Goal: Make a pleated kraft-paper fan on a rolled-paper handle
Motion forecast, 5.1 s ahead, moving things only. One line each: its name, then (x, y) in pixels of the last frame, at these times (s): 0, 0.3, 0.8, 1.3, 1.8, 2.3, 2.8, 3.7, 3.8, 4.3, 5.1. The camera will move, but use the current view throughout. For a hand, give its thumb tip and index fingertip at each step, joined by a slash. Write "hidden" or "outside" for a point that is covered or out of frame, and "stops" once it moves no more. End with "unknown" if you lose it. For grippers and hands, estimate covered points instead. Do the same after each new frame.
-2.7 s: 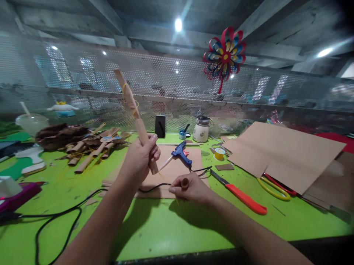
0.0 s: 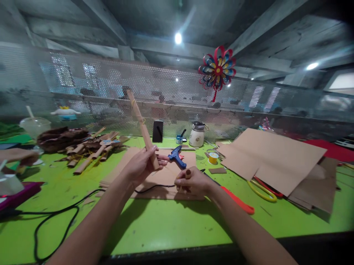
pleated kraft-paper fan with rolled handle and yellow string: (143, 127) (162, 134) (183, 146) (170, 142) (165, 123) (169, 125) (165, 124) (168, 131) (170, 133) (187, 141) (191, 146)
short rolled-paper tube: (188, 174) (188, 175) (188, 173) (189, 170) (181, 178) (182, 177) (181, 178) (181, 178) (180, 178) (178, 181) (174, 183)
left hand: (157, 149)/(157, 151) (168, 157)/(165, 160) (181, 172)/(178, 179) (175, 169)/(167, 174) (171, 156)/(165, 160) (173, 159)/(166, 163) (171, 160)/(166, 162) (171, 164)/(166, 166) (172, 165)/(166, 168) (173, 172)/(168, 176) (176, 174)/(173, 178)
right hand: (174, 183)/(177, 185) (174, 181)/(177, 185) (174, 179)/(181, 181) (176, 175)/(180, 180) (168, 187)/(171, 187) (167, 185)/(171, 189) (167, 186)/(170, 190) (166, 186)/(171, 191) (165, 187)/(171, 192) (169, 191)/(174, 193) (169, 192)/(171, 193)

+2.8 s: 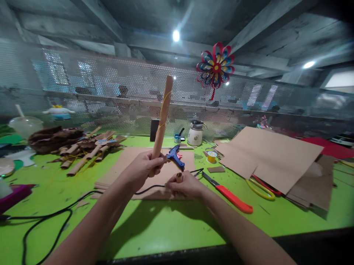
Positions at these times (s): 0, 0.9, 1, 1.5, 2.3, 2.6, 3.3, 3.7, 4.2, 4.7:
pleated kraft-paper fan with rolled handle and yellow string: (162, 123) (164, 130) (166, 132) (185, 140) (189, 146) (178, 136) (143, 116) (140, 108) (146, 110) (152, 123)
short rolled-paper tube: (179, 178) (179, 178) (178, 179) (176, 181) (172, 183) (172, 185) (168, 188) (165, 192) (167, 185) (169, 185)
left hand: (168, 160)/(163, 162) (168, 164)/(163, 167) (169, 165)/(163, 168) (170, 173)/(165, 177) (173, 174)/(171, 179) (172, 166)/(174, 172) (166, 136)/(163, 147) (167, 132)/(165, 145) (171, 136)/(168, 150) (171, 146)/(168, 155)
right hand: (164, 187)/(168, 191) (163, 187)/(168, 192) (162, 188)/(168, 193) (167, 191)/(172, 193) (167, 193)/(169, 194) (167, 195)/(169, 196) (159, 204)/(161, 195) (159, 204)/(159, 201) (153, 201)/(162, 196) (158, 195)/(159, 194)

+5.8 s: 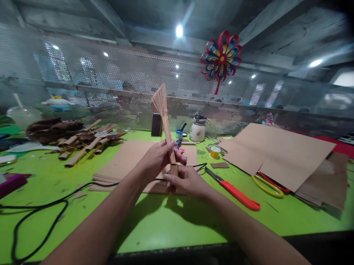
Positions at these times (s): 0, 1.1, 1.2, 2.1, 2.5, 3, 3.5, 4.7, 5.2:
pleated kraft-paper fan with rolled handle and yellow string: (166, 125) (156, 130) (156, 130) (148, 126) (147, 127) (142, 124) (142, 121) (142, 125) (145, 129)
left hand: (175, 142)/(177, 145) (170, 148)/(171, 153) (169, 148)/(169, 152) (170, 147)/(166, 147) (171, 147)/(165, 148) (170, 146)/(162, 146) (171, 148)/(163, 147) (170, 147)/(163, 149) (172, 149)/(165, 152)
right hand: (163, 177)/(169, 185) (160, 183)/(163, 181) (162, 181)/(161, 174) (168, 173)/(166, 171) (170, 173)/(165, 167) (170, 166)/(167, 159) (170, 168)/(168, 162) (170, 170)/(167, 164) (170, 169)/(171, 167)

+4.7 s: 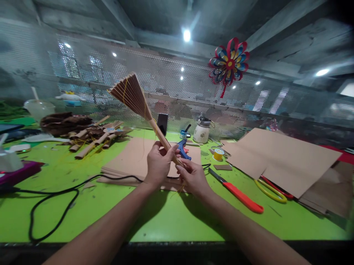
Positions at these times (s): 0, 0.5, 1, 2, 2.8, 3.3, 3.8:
short rolled-paper tube: (179, 165) (180, 164) (179, 163) (179, 163) (187, 165) (189, 164) (190, 163)
left hand: (178, 145)/(170, 146) (179, 147)/(172, 149) (180, 147)/(173, 150) (180, 146)/(175, 148) (180, 148)/(178, 150) stops
right hand: (176, 167)/(173, 162) (176, 166)/(176, 164) (176, 168)/(174, 163) (178, 162)/(174, 161) (179, 166)/(178, 164) (182, 165)/(183, 168) (182, 164)/(181, 163)

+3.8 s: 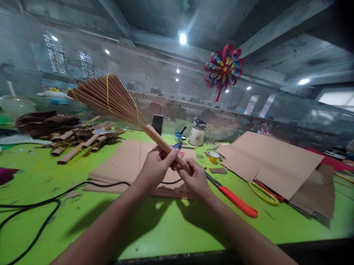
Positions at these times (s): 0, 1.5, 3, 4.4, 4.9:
pleated kraft-paper fan with rolled handle and yellow string: (144, 127) (136, 132) (131, 130) (127, 138) (132, 136)
left hand: (180, 151)/(176, 154) (185, 159)/(185, 158) (182, 157)/(182, 156) (183, 164)/(184, 160) (183, 162)/(183, 158)
right hand: (178, 169)/(178, 168) (180, 168)/(183, 170) (185, 165)/(185, 167) (183, 166)/(182, 169) (183, 166)/(183, 166)

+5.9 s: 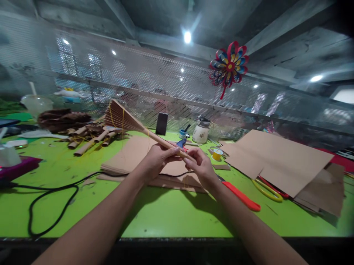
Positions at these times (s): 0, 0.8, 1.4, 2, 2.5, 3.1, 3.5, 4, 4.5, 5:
pleated kraft-paper fan with rolled handle and yellow string: (147, 132) (137, 139) (148, 141) (142, 141) (142, 140) (143, 141) (135, 138) (110, 137) (150, 143) (163, 135)
short rolled-paper tube: (189, 158) (187, 157) (189, 158) (186, 156) (187, 157) (187, 158) (181, 155) hidden hidden hidden
left hand: (181, 149)/(180, 149) (181, 148)/(181, 150) (185, 151)/(184, 152) (185, 151)/(184, 151) (187, 153)/(185, 152) (187, 153)/(184, 152) (180, 147)/(178, 148) (146, 137)/(148, 139) (151, 149)/(147, 147) (172, 148)/(171, 150)
right hand: (185, 160)/(188, 157) (189, 156)/(188, 155) (188, 157)/(190, 156) (190, 157)/(191, 155) (190, 158)/(193, 157) (191, 157)/(192, 162) (185, 159)/(185, 160) (213, 142)/(211, 143) (185, 158)/(185, 158) (185, 155)/(187, 159)

